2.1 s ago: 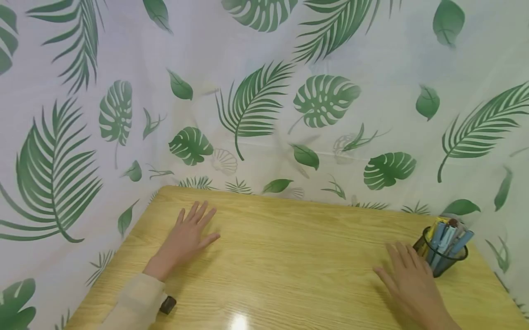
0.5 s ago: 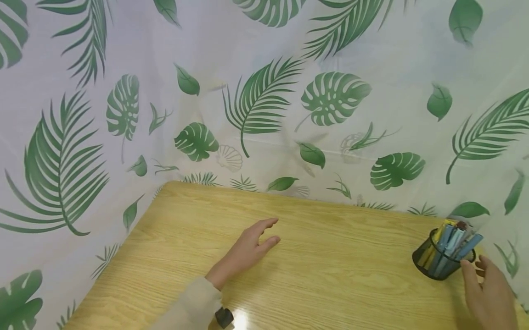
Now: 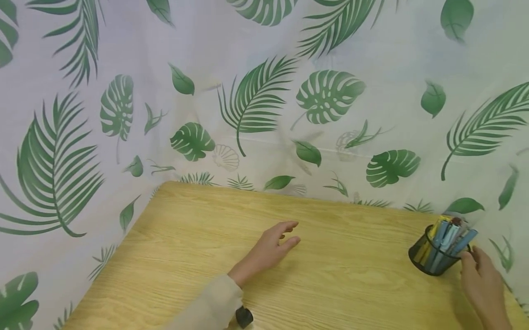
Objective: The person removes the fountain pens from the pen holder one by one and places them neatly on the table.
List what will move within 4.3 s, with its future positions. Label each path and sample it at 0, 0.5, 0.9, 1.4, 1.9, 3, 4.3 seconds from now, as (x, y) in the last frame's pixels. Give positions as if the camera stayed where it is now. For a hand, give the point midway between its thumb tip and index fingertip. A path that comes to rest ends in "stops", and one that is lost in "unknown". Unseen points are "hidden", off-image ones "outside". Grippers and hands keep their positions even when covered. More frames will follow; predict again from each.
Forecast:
black mesh pen holder: (436, 251) (432, 250) (418, 249) (396, 245) (373, 244) (352, 243) (312, 242)
blue fountain pen: (460, 246) (455, 244) (439, 242) (415, 238) (389, 235) (367, 234) (326, 231)
pale pinkish-gray fountain pen: hidden hidden hidden (415, 226) (388, 223) (367, 223) (324, 223)
left hand: (304, 224) (322, 229) (338, 229) (348, 230) (359, 229) (347, 221) (312, 220)
right hand: (466, 241) (456, 236) (442, 233) (419, 230) (394, 227) (369, 226) (328, 225)

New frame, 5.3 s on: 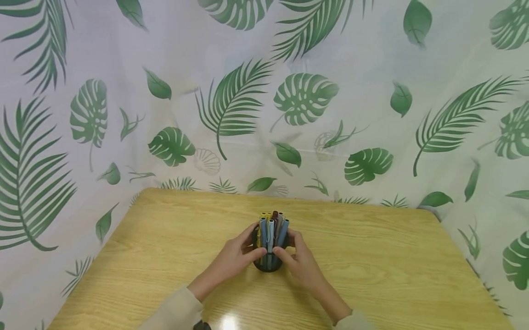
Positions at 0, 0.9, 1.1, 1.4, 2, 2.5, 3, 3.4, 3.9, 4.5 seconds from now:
black mesh pen holder: (269, 249) (255, 253) stops
blue fountain pen: (281, 237) (266, 239) (267, 239) (267, 239) (268, 238) (267, 240) (267, 239) (271, 235) (275, 230) (282, 226)
pale pinkish-gray fountain pen: (278, 229) (264, 229) stops
left hand: (272, 227) (257, 231) stops
right hand: (285, 231) (272, 233) (272, 233) (271, 234) (272, 231) (273, 226) (274, 223) (278, 214) (287, 208) (297, 207)

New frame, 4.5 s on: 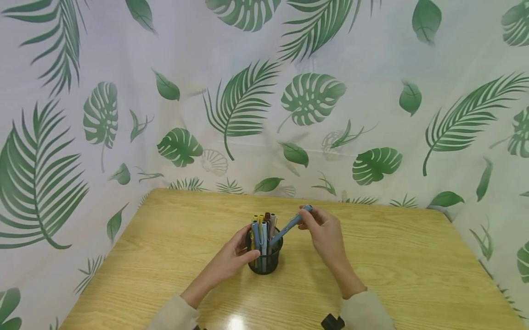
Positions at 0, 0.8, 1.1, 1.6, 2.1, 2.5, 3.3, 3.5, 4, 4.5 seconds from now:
blue fountain pen: (290, 226) (302, 221) (315, 218) (343, 221) (365, 229) (366, 238) (345, 248) (338, 251) (325, 255) (317, 258)
right hand: (304, 207) (318, 203) (329, 201) (355, 205) (374, 211) (373, 219) (352, 227) (346, 227) (334, 229) (325, 230)

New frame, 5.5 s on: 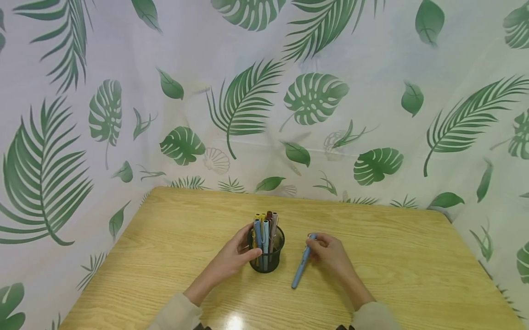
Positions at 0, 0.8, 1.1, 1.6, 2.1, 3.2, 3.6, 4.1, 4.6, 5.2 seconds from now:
pale pinkish-gray fountain pen: (274, 231) (274, 231) (274, 231) (274, 231) (274, 231) (274, 231) (274, 231) (273, 232) (275, 229) (290, 221)
right hand: (313, 232) (307, 232) (308, 234) (308, 235) (311, 235) (292, 220) (284, 218) (278, 218) (280, 215) (299, 210)

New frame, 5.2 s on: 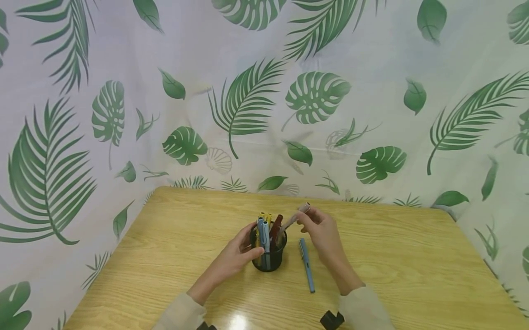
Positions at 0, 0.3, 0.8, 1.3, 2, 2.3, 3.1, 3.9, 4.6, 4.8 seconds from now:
pale pinkish-gray fountain pen: (293, 220) (300, 220) (322, 216) (358, 221) (377, 229) (375, 234) (358, 243) (344, 253) (335, 260) (331, 262)
right hand: (301, 210) (311, 209) (336, 203) (371, 209) (387, 216) (382, 220) (365, 225) (350, 233) (342, 239) (339, 239)

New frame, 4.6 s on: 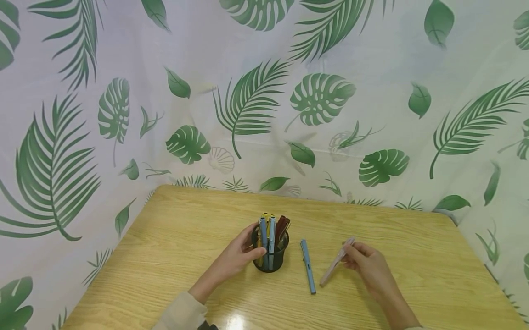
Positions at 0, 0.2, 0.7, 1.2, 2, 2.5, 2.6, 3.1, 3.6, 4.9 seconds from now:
pale pinkish-gray fountain pen: (337, 261) (335, 264) (328, 266) (322, 266) (319, 267) (312, 273) stops
right hand: (343, 241) (341, 241) (335, 241) (329, 241) (325, 240) (325, 240) (325, 239) (314, 230) (301, 226) (289, 219)

